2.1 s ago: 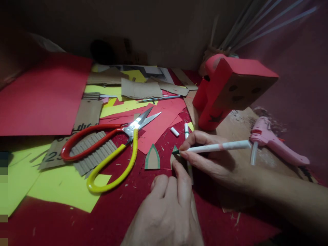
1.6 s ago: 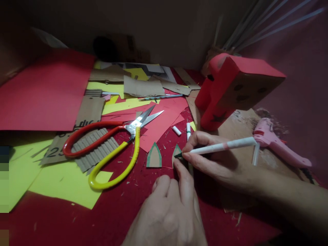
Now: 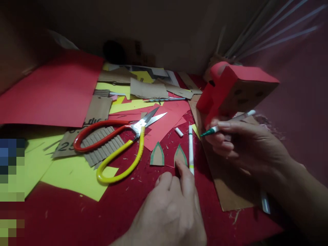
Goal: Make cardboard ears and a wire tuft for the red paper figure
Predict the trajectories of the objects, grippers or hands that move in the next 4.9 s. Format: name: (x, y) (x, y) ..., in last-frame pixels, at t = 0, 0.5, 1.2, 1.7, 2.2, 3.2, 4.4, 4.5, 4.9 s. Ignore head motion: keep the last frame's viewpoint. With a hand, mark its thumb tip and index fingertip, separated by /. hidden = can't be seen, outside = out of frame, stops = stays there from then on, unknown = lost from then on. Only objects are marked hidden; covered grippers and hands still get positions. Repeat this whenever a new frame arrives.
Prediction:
white marker with green tip: (228, 124) (309, 173) (218, 147) (215, 147) (212, 152) (219, 147) (213, 151) stops
left hand: (185, 195)/(189, 173) (187, 196)/(191, 168) (193, 206)/(194, 182) (194, 205)/(195, 183) (193, 201)/(195, 179) (191, 198)/(194, 171) (189, 200)/(193, 175) (189, 199)/(192, 173) (191, 200)/(193, 176)
right hand: (214, 128)/(220, 136) (240, 166)/(244, 165) (187, 154)/(192, 154) (186, 152)/(190, 154) (184, 154)/(188, 158) (190, 147)/(193, 149) (185, 153)/(188, 157) stops

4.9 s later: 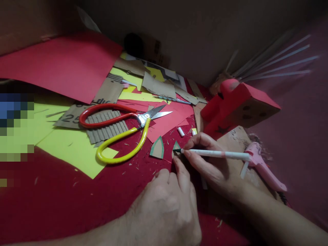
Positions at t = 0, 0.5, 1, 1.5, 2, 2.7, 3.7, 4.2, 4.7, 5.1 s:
white marker with green tip: (212, 154) (213, 156) (215, 158) (214, 159) (214, 159) (213, 158) (212, 162) (212, 160) (214, 161) (215, 161)
right hand: (185, 151)/(187, 153) (188, 151)/(189, 152) (186, 153)/(191, 158) (186, 154)/(189, 158) (187, 154)/(190, 158) (187, 150)/(189, 154) (185, 157)/(188, 160) (187, 157)/(189, 159) (186, 160)/(189, 162) (188, 158)/(191, 161)

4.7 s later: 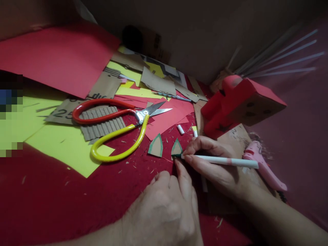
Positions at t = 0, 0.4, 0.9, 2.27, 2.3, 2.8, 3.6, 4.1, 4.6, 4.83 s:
white marker with green tip: (215, 160) (216, 160) (221, 147) (220, 155) (219, 155) (221, 155) (216, 159) stops
left hand: (177, 194)/(190, 176) (176, 193)/(187, 175) (168, 133)/(171, 141) unknown
right hand: (185, 158)/(189, 161) (187, 156)/(191, 160) (194, 139)/(195, 140) (192, 153)/(195, 156) (191, 153)/(194, 156) (193, 151)/(196, 155) (188, 157)/(191, 160) stops

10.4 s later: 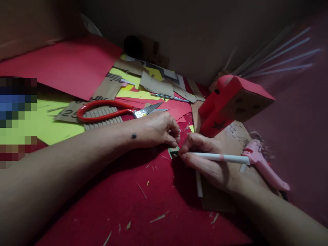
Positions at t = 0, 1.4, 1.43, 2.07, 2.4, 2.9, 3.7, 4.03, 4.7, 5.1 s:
white marker with green tip: (211, 156) (212, 157) (212, 157) (218, 156) (216, 159) (220, 153) (215, 159) stops
right hand: (183, 156)/(184, 157) (187, 161)/(186, 161) (187, 162)/(186, 162) (188, 159)/(191, 160) (189, 164)/(188, 165) (191, 157)/(193, 158) (187, 159)/(186, 160) (189, 162)/(188, 163) stops

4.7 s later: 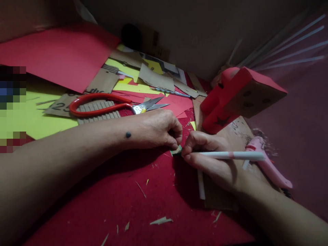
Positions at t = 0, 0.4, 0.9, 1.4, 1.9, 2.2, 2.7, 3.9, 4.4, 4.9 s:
white marker with green tip: (219, 155) (220, 155) (222, 154) (223, 151) (225, 152) (225, 158) (222, 156) (224, 151) (228, 148) (230, 149)
left hand: (176, 146)/(177, 148) (176, 146)/(177, 148) (176, 145)/(177, 149) (177, 146)/(177, 149) (176, 146)/(177, 150) (176, 145)/(176, 147) (175, 144)/(177, 147) (174, 144)/(177, 147) (174, 144)/(175, 147) (181, 133)/(180, 139)
right hand: (189, 159)/(187, 160) (190, 160)/(188, 160) (189, 157)/(190, 156) (190, 153)/(192, 154) (191, 157)/(192, 157) (191, 156)/(191, 157) (189, 154)/(190, 155) (191, 153)/(194, 154) (193, 154)/(198, 156) (197, 149)/(201, 151)

